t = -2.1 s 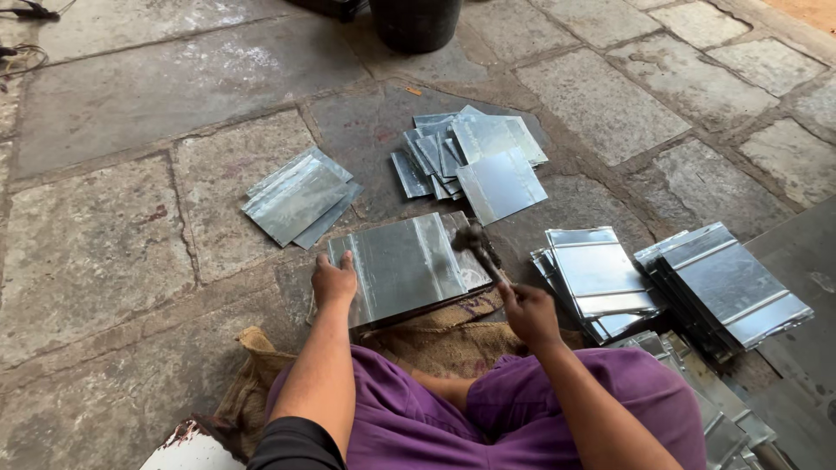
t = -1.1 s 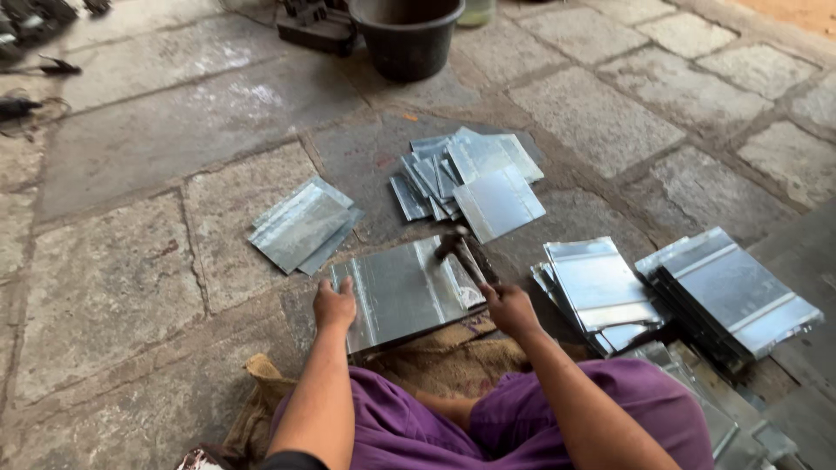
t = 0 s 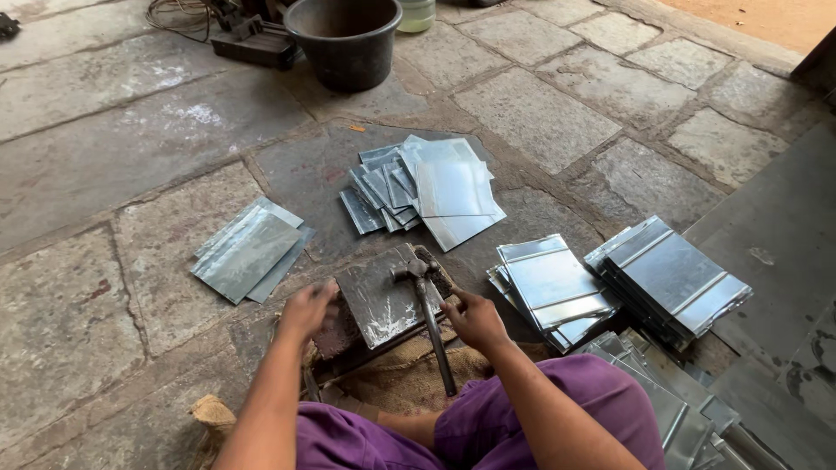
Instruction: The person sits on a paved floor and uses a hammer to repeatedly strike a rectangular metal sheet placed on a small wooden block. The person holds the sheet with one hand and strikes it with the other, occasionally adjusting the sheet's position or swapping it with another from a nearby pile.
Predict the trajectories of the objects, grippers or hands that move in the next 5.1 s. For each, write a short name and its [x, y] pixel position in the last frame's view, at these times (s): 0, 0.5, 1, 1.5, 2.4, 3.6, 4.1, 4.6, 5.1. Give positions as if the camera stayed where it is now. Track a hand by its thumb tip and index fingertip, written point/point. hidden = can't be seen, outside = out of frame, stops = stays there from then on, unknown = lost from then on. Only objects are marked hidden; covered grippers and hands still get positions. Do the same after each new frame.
shiny metal sheet with two ridges: [553, 281] [553, 281] [535, 269] [534, 272] [500, 244] [464, 179] [452, 184] [364, 372] [313, 320]
left hand: [333, 287]/[330, 290] [313, 312]/[308, 311] [303, 311]/[299, 311] [303, 312]/[296, 311] [306, 310]/[299, 309] [311, 309]/[302, 307] [312, 301]/[311, 308] [324, 347]/[340, 348] [251, 333]/[255, 335]
right hand: [442, 305]/[454, 287] [456, 279]/[462, 278] [552, 272]/[553, 280] [563, 288]/[561, 298] [508, 251]/[512, 248] [468, 195]/[472, 185] [473, 212]/[471, 206] [413, 362]/[393, 365] [439, 306]/[435, 280]

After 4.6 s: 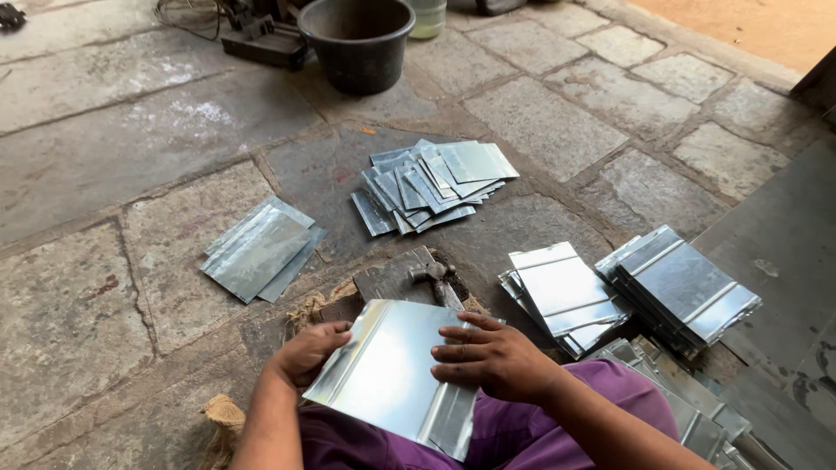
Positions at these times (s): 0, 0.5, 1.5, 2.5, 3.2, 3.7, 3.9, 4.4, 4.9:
hammer: [443, 287] [443, 287] [476, 313] [481, 315] [531, 288] [475, 309] [580, 248] [488, 275] [459, 302]
shiny metal sheet with two ridges: [398, 372] [339, 294] [356, 290] [366, 288] [367, 279] stops
left hand: [350, 331]/[364, 332] [271, 299]/[274, 300] [313, 292]/[294, 298] [337, 293]/[295, 284] [335, 278]/[300, 278] [329, 275]/[296, 282] stops
right hand: [456, 373]/[434, 373] [488, 314]/[487, 284] [485, 322]/[480, 311] [474, 311]/[469, 321] [528, 324]/[522, 319] [484, 336]/[485, 316] [558, 293]/[554, 290] [490, 309]/[498, 307] [460, 337]/[464, 322]

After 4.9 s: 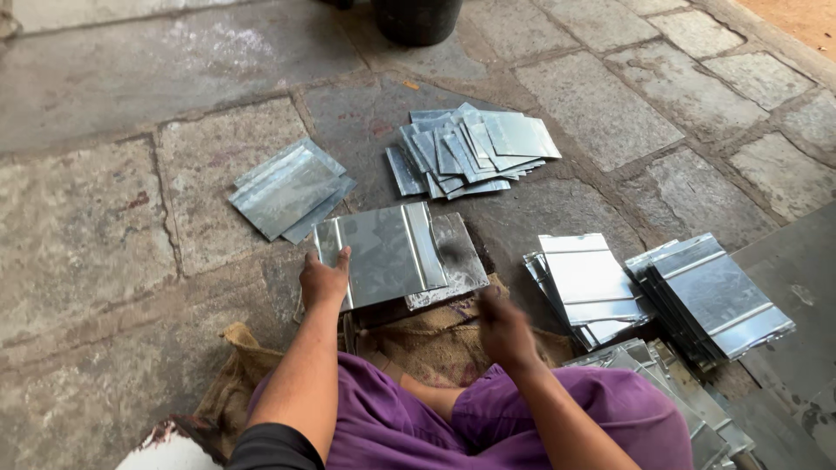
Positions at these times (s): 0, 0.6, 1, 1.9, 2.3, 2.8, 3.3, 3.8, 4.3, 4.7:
hammer: [470, 277] [501, 268] [590, 215] [480, 281] [747, 244] [547, 222] [472, 263] [516, 243] [499, 226] [511, 217]
shiny metal sheet with two ridges: [380, 253] [381, 257] [385, 259] [393, 267] [394, 270] stops
left hand: [348, 250]/[317, 257] [350, 252]/[320, 259] [353, 251]/[322, 257] [362, 258]/[329, 258] stops
right hand: [470, 307]/[474, 293] [478, 297]/[478, 285] [560, 270]/[558, 268] [484, 306]/[486, 294] [658, 281]/[673, 256] [540, 260]/[533, 267] [472, 286]/[478, 277] [510, 271]/[507, 262] [499, 255]/[496, 247] [518, 252]/[519, 238]

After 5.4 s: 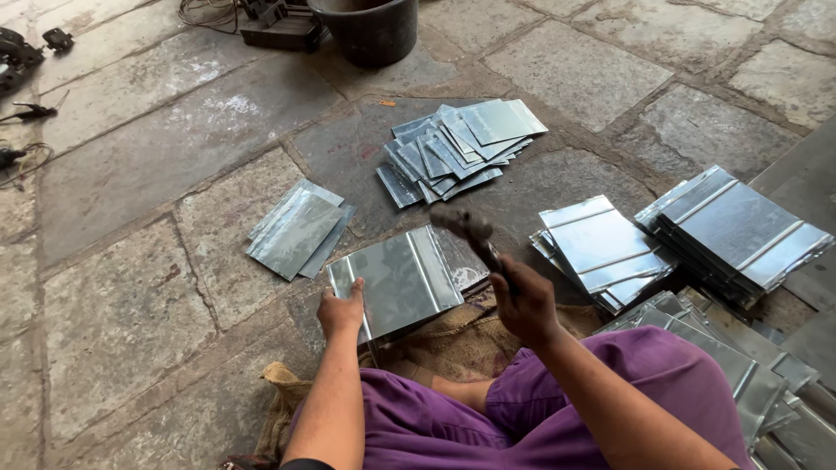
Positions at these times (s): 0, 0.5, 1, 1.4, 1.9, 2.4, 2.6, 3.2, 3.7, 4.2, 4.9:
hammer: [485, 251] [483, 258] [469, 276] [477, 287] [514, 270] [506, 261] [492, 266] [462, 277] [466, 275] [469, 273] [495, 240]
shiny metal sheet with two ridges: [395, 282] [387, 277] [384, 275] [384, 275] [380, 249] [412, 272] [408, 272] [369, 265] [366, 265] [368, 268] [374, 265]
left hand: [362, 280]/[337, 296] [354, 276]/[327, 292] [351, 274]/[320, 291] [349, 275]/[323, 292] [348, 276]/[341, 268] [359, 283]/[347, 287] [371, 281]/[363, 284] [336, 278]/[310, 269] stops
right hand: [490, 276]/[488, 266] [486, 283]/[484, 280] [483, 292]/[486, 279] [494, 298]/[492, 292] [512, 281]/[516, 302] [504, 284]/[509, 292] [497, 292]/[503, 284] [478, 290]/[477, 275] [480, 293]/[481, 277] [484, 297]/[483, 286] [495, 276]/[500, 251]

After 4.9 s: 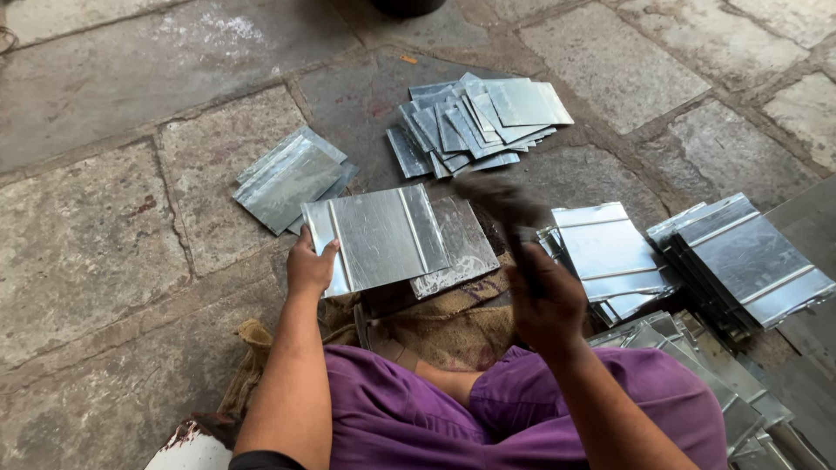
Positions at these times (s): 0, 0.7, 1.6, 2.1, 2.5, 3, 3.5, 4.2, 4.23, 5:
hammer: [517, 238] [489, 257] [547, 249] [545, 243] [497, 238] [489, 241] [508, 222] [482, 265] [477, 270] [506, 221]
left hand: [336, 245]/[304, 228] [335, 246]/[315, 229] [339, 246]/[320, 229] stops
right hand: [510, 275]/[520, 250] [489, 283]/[489, 271] [530, 273]/[538, 251] [529, 271]/[530, 254] [504, 274]/[503, 260] [493, 271]/[494, 252] [507, 260]/[508, 247] [490, 289]/[488, 281] [490, 288]/[490, 279] [507, 258]/[515, 238]

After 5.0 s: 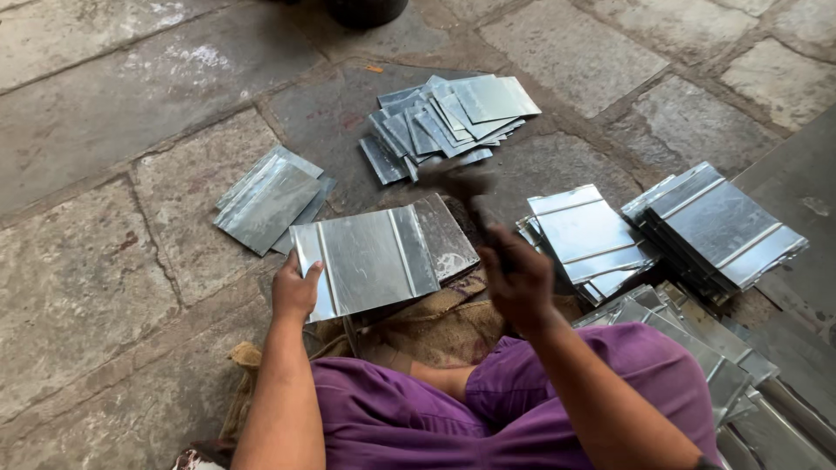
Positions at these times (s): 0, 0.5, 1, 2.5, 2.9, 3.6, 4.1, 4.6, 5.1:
hammer: [478, 218] [474, 226] [477, 209] [473, 224] [455, 251] [467, 222] stops
shiny metal sheet with two ridges: [366, 262] [365, 264] [368, 265] [370, 270] [371, 269] [375, 275] stops
right hand: [484, 254]/[489, 233] [476, 257]/[479, 236] [487, 249]/[485, 239] [480, 257]/[481, 248] [466, 276]/[469, 265] [480, 255]/[479, 243] [477, 255]/[479, 242] [478, 250]/[476, 246] [476, 253]/[473, 249]

